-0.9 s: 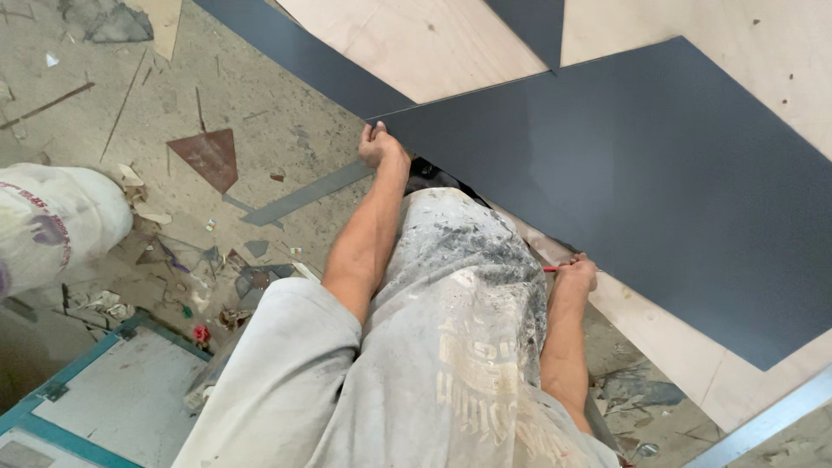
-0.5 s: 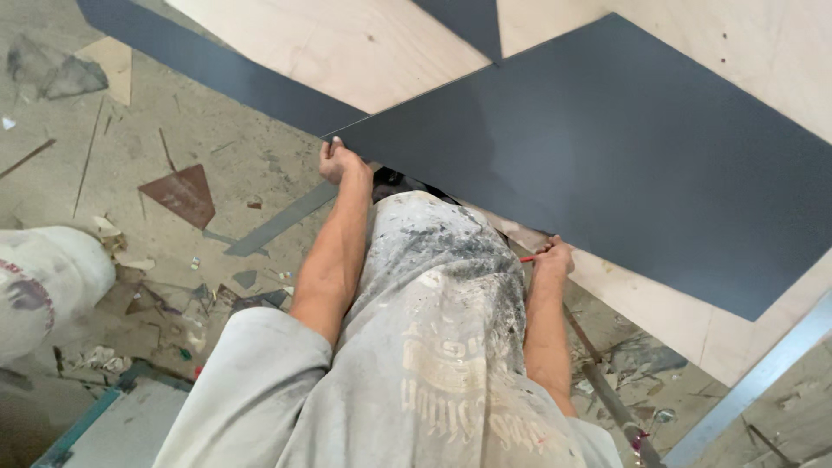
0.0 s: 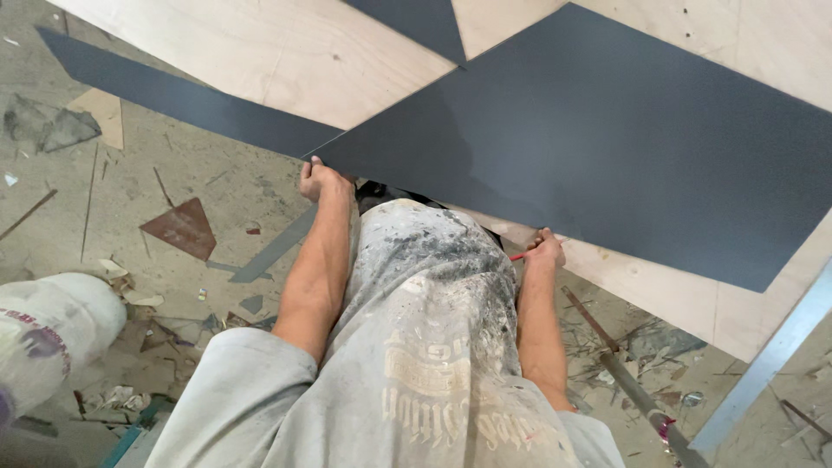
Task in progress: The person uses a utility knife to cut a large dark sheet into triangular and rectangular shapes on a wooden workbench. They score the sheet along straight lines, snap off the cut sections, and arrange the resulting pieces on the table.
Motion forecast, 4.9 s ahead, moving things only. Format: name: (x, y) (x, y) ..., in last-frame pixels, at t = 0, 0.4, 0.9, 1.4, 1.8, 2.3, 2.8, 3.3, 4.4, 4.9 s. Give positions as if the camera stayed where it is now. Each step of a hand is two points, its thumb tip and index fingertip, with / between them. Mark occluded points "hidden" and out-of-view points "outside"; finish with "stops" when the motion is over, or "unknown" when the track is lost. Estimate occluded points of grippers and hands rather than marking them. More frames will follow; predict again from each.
large dark sheet with narrow tail: (598, 143) (608, 149) (641, 179) (641, 201) (641, 200) (612, 152) (620, 154) (609, 147) (612, 137) (618, 134)
dark triangular piece: (458, 143) (466, 142) (478, 141) (480, 148) (478, 147) (472, 148) (481, 145) (474, 144) (466, 125) (471, 121)
left hand: (312, 155)/(304, 153) (308, 152)/(300, 153) (314, 153)/(309, 154) (305, 161)/(313, 160) (299, 164)/(311, 160) (316, 148)/(311, 139) (323, 150)/(311, 148) (317, 153)/(310, 149) (300, 121)/(293, 108) (311, 109)/(295, 106)
right hand: (546, 215)/(549, 222) (547, 214)/(548, 219) (573, 218)/(569, 237) (569, 228)/(567, 239) (567, 230)/(565, 240) (564, 225)/(566, 235) (570, 223)/(574, 234) (568, 221)/(573, 234) (560, 210)/(561, 222) (563, 207)/(565, 219)

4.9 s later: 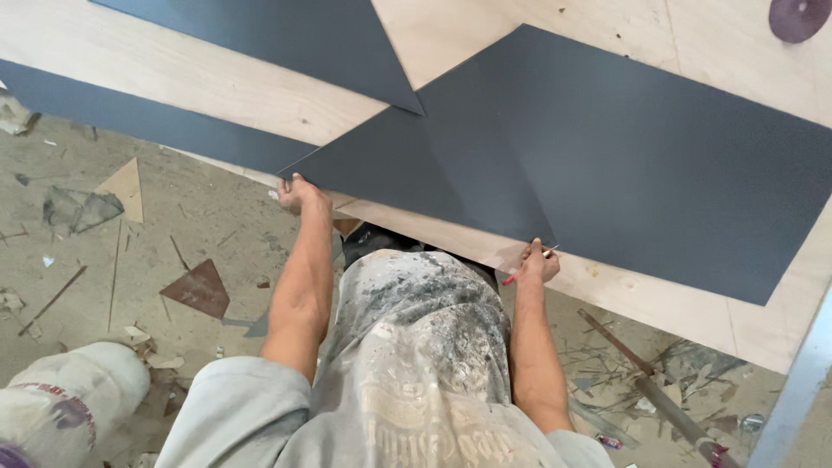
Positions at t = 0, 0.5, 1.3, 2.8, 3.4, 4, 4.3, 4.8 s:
large dark sheet with narrow tail: (572, 156) (575, 156) (574, 156) (564, 163) (572, 157) (617, 169) (610, 171) (602, 165)

